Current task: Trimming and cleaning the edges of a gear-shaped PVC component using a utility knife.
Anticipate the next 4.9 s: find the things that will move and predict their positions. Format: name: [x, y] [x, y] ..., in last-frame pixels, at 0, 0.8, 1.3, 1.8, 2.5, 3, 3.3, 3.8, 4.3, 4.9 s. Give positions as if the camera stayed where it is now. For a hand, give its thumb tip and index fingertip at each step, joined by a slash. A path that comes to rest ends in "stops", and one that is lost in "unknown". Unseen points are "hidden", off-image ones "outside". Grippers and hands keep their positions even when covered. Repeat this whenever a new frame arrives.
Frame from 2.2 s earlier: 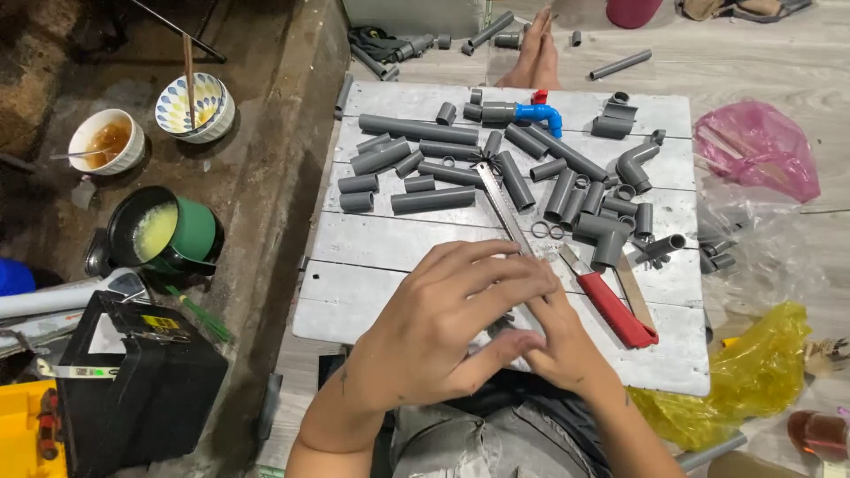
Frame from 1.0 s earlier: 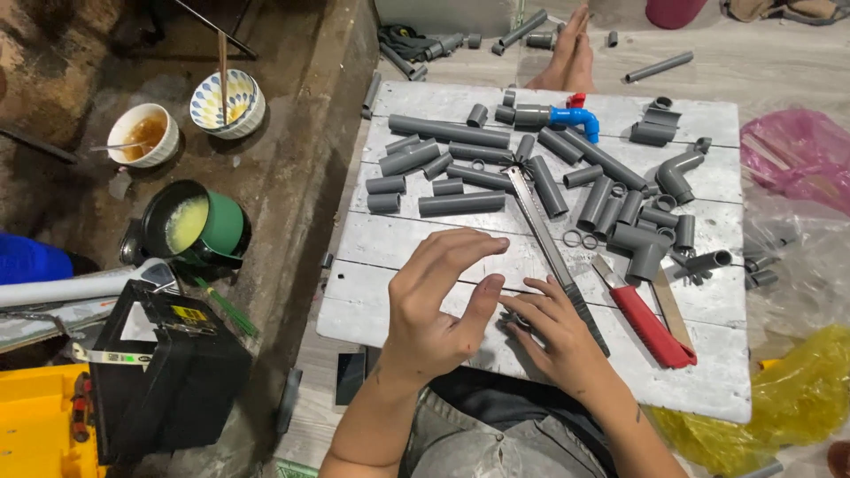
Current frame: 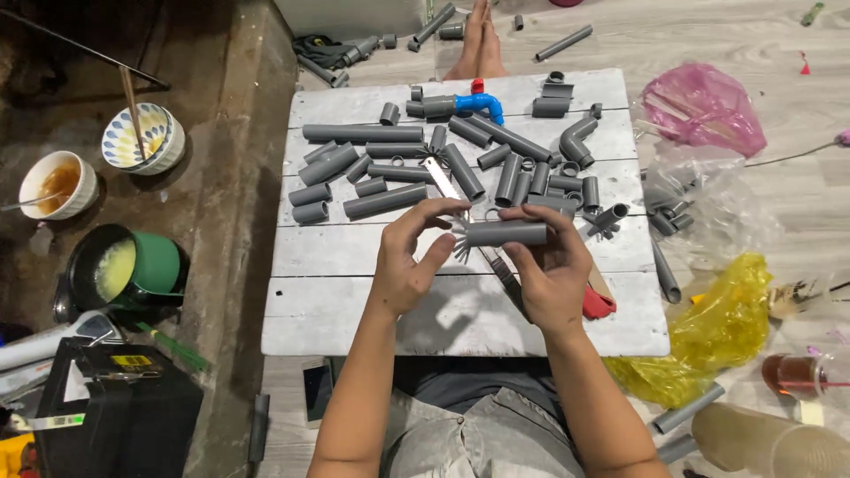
gray PVC pipe with flared gear-like teeth: [494, 234] [473, 242] [481, 235] [489, 230] [505, 244] [477, 272] [467, 280] stops
left hand: [455, 232]/[466, 205] [375, 204]/[421, 133] [449, 242]/[443, 215] [438, 252]/[427, 212] [403, 224]/[420, 223] [480, 283]/[486, 252] [468, 281]/[475, 251] [468, 268]/[476, 251] [477, 269]/[481, 251] [451, 285]/[468, 267]
right hand: [506, 238]/[525, 206] [474, 257]/[493, 244] [479, 251]/[495, 246] [488, 243]/[507, 237] [509, 262]/[542, 268] [501, 280]/[518, 272] [484, 313]/[490, 282] [483, 286]/[476, 281] [489, 281]/[493, 282] [512, 271]/[510, 253]

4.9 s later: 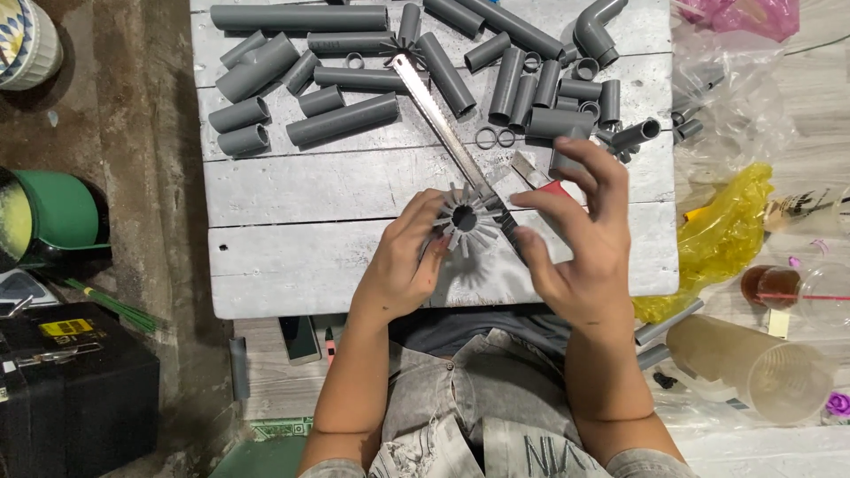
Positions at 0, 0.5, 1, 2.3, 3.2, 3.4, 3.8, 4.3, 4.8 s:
gray PVC pipe with flared gear-like teeth: [458, 220] [459, 238] [457, 241] [453, 257] [464, 246] [461, 242] stops
tan and black sanding file: [605, 204] [605, 204] [605, 204] [605, 204] [595, 192] [602, 185] [646, 177] [540, 261] [563, 258]
left hand: [437, 231]/[458, 208] [447, 251]/[459, 223] [448, 252]/[459, 232] [456, 264]/[465, 242] [466, 250]/[478, 237] [456, 247]/[471, 228] [458, 249]/[463, 221] [474, 253]/[475, 221] [459, 251]/[466, 217]
right hand: [521, 222]/[517, 197] [496, 277]/[481, 226] [490, 289]/[472, 237] [485, 289]/[474, 248] [587, 198]/[593, 169] [600, 200]/[601, 153] [638, 223]/[631, 161] [542, 284]/[497, 247] [571, 255]/[517, 238]

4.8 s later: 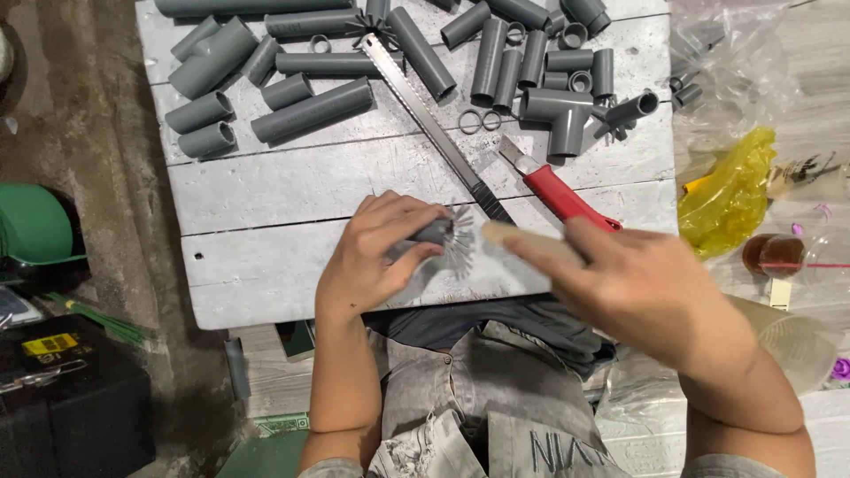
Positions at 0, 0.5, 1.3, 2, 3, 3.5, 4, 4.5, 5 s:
gray PVC pipe with flared gear-like teeth: [438, 234] [427, 232] [434, 242] [444, 231] [429, 239] [422, 237] [426, 240] [421, 231] [424, 248]
tan and black sanding file: [551, 251] [539, 248] [547, 285] [518, 258] [506, 254] [493, 256] [489, 254] [505, 254] [494, 273]
left hand: [442, 248]/[446, 211] [435, 245]/[440, 211] [433, 247]/[445, 225] [452, 248]/[453, 210] [442, 250]/[443, 216] [438, 256]/[434, 218] [441, 244]/[441, 216] [429, 245]/[434, 210] [432, 266]/[440, 229]
right hand: [560, 247]/[502, 233] [556, 251]/[513, 223] [556, 315]/[613, 323] [541, 271]/[472, 236] [545, 257]/[461, 239] [520, 261]/[452, 239] [517, 259]/[452, 237] [520, 256]/[472, 226] [505, 263]/[466, 237]

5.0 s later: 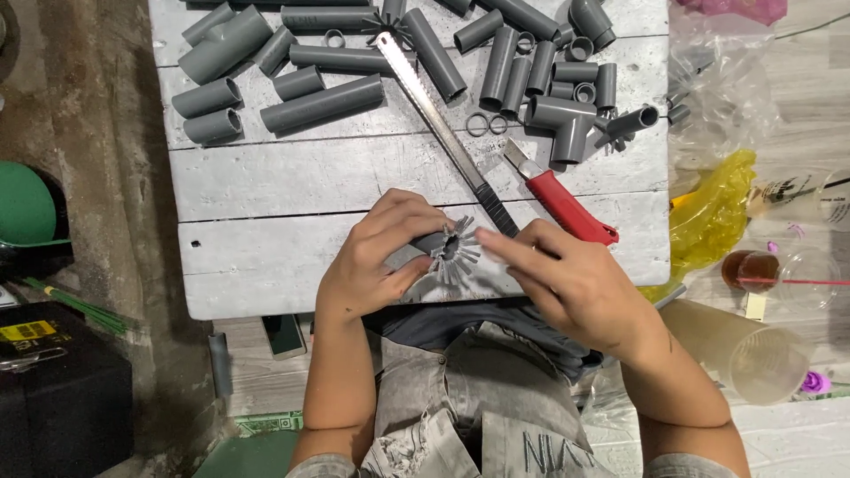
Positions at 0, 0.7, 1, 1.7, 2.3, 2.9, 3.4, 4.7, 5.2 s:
gray PVC pipe with flared gear-like teeth: [436, 244] [438, 254] [438, 250] [439, 241] [437, 244] [447, 266] [452, 276] [435, 282] [442, 280]
tan and black sanding file: [509, 269] [494, 293] [512, 290] [500, 290] [499, 302] [524, 264] [534, 252] [542, 254] [509, 281]
left hand: [443, 262]/[453, 227] [448, 263]/[463, 237] [440, 260]/[453, 232] [450, 251]/[460, 226] [428, 252]/[447, 239] [432, 250]/[438, 284] [434, 256]/[434, 292] [467, 294]/[445, 291] [444, 287]/[439, 291]
right hand: [515, 263]/[480, 236] [496, 283]/[460, 263] [515, 285]/[484, 249] [486, 281]/[462, 256] [480, 310]/[450, 257] [519, 276]/[479, 263] [520, 266]/[489, 249] [537, 256]/[507, 254] [509, 287]/[474, 285]

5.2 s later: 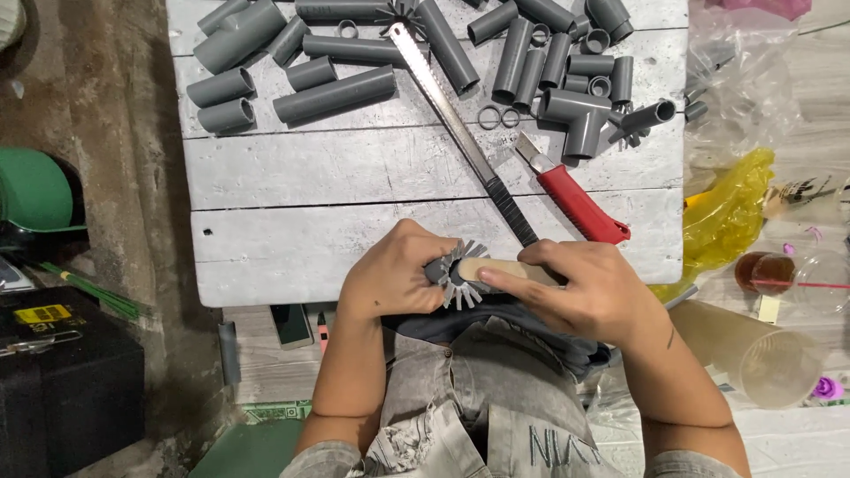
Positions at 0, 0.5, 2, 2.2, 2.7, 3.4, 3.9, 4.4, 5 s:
gray PVC pipe with flared gear-like teeth: [450, 271] [433, 245] [442, 292] [439, 303] [446, 312] [443, 289] [438, 272] [455, 262] [459, 258]
tan and black sanding file: [518, 272] [580, 169] [597, 181] stops
red utility knife: [575, 199] [575, 199] [538, 275] [536, 286] [551, 268] [539, 288] [581, 253] [539, 274] [545, 268]
left hand: [452, 278]/[447, 282] [429, 261]/[421, 260] [447, 293]/[445, 297] [443, 293]/[437, 303] [440, 310]/[470, 306] [443, 288]/[454, 288] [453, 275]/[444, 273] [442, 257]/[455, 251] [449, 255]/[451, 252]
right hand: [518, 279]/[483, 276] [583, 185]/[567, 155] [527, 293]/[515, 246] [528, 303]/[512, 257] [540, 279]/[533, 243] [529, 307]/[508, 256] [561, 258]/[569, 211] [523, 288]/[525, 237] [532, 273]/[536, 230]

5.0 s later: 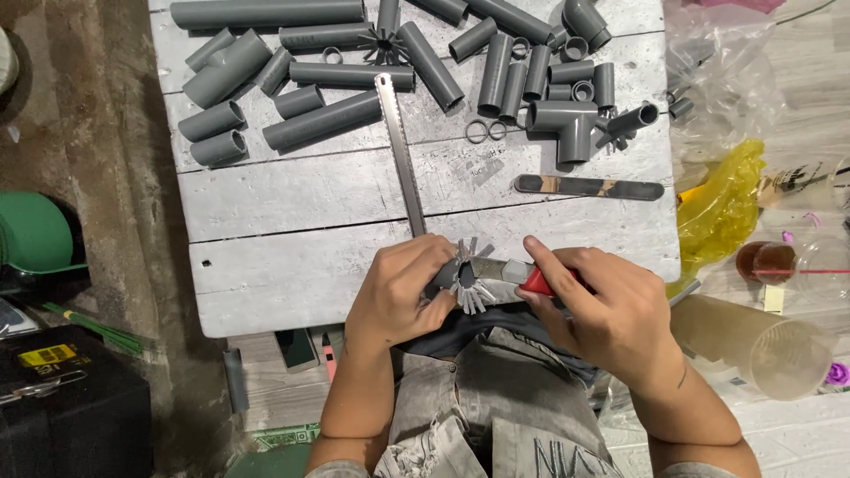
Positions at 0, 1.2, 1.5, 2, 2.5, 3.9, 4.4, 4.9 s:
gray PVC pipe with flared gear-like teeth: [456, 275] [440, 295] [447, 303] [443, 311] [433, 304] [455, 282] [447, 265] [454, 267]
red utility knife: [541, 281] [528, 310] [522, 314] [516, 332] [506, 335] [527, 316] [545, 318] [524, 307]
left hand: [445, 272]/[447, 270] [469, 279]/[411, 289] [461, 277]/[420, 295] [445, 286]/[420, 295] [470, 277]/[438, 292] [463, 262]/[468, 262] [444, 250]/[455, 248] [452, 249]/[464, 249]
right hand: [529, 285]/[530, 242] [521, 328]/[503, 281] [511, 331]/[497, 281] [510, 355]/[491, 298] [488, 352]/[476, 302] [516, 304]/[497, 318] [534, 302]/[513, 317] [511, 299]/[492, 303]

